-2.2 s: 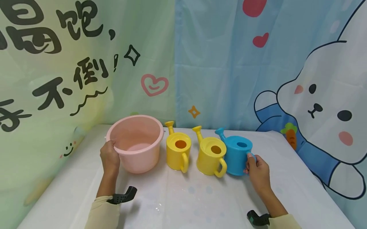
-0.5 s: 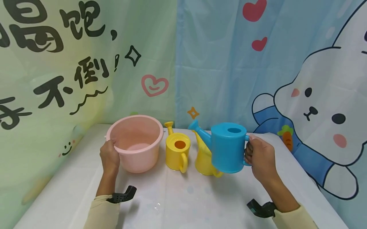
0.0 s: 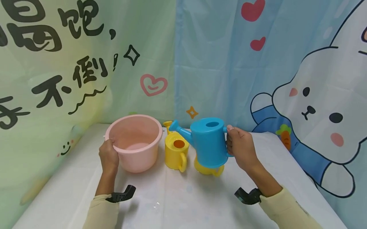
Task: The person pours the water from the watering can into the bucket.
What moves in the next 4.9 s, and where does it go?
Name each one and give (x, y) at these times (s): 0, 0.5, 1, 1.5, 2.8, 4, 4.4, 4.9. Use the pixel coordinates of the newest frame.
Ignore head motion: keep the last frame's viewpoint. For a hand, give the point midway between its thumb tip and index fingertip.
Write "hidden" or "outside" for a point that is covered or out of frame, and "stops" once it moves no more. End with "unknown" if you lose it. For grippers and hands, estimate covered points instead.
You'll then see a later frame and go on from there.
blue watering can: (209, 142) (196, 139) (189, 140) (185, 140) (181, 136) (180, 133) stops
right hand: (233, 135) (217, 129) (207, 128) (200, 126) (186, 116) (184, 117) (183, 115) (182, 114)

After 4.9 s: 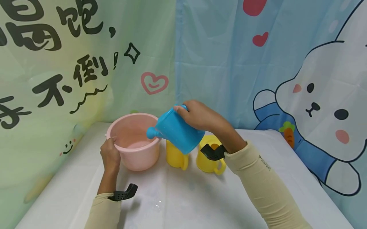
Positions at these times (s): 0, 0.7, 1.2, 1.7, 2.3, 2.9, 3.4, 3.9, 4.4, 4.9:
right hand: (183, 112) (182, 112) (181, 111) (181, 109) (181, 108) (179, 108) (178, 106) (179, 108) stops

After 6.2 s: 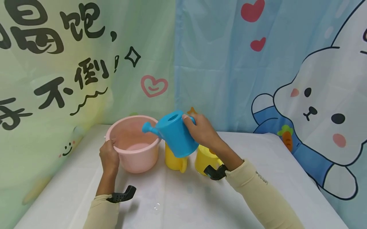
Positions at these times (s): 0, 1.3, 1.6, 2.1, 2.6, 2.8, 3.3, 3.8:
blue watering can: (177, 134) (200, 126) (215, 122) (237, 127) (239, 141) (238, 147) (238, 153) hidden
right hand: (192, 122) (225, 125) (239, 125) (257, 131) (257, 142) (255, 146) (253, 152) unknown

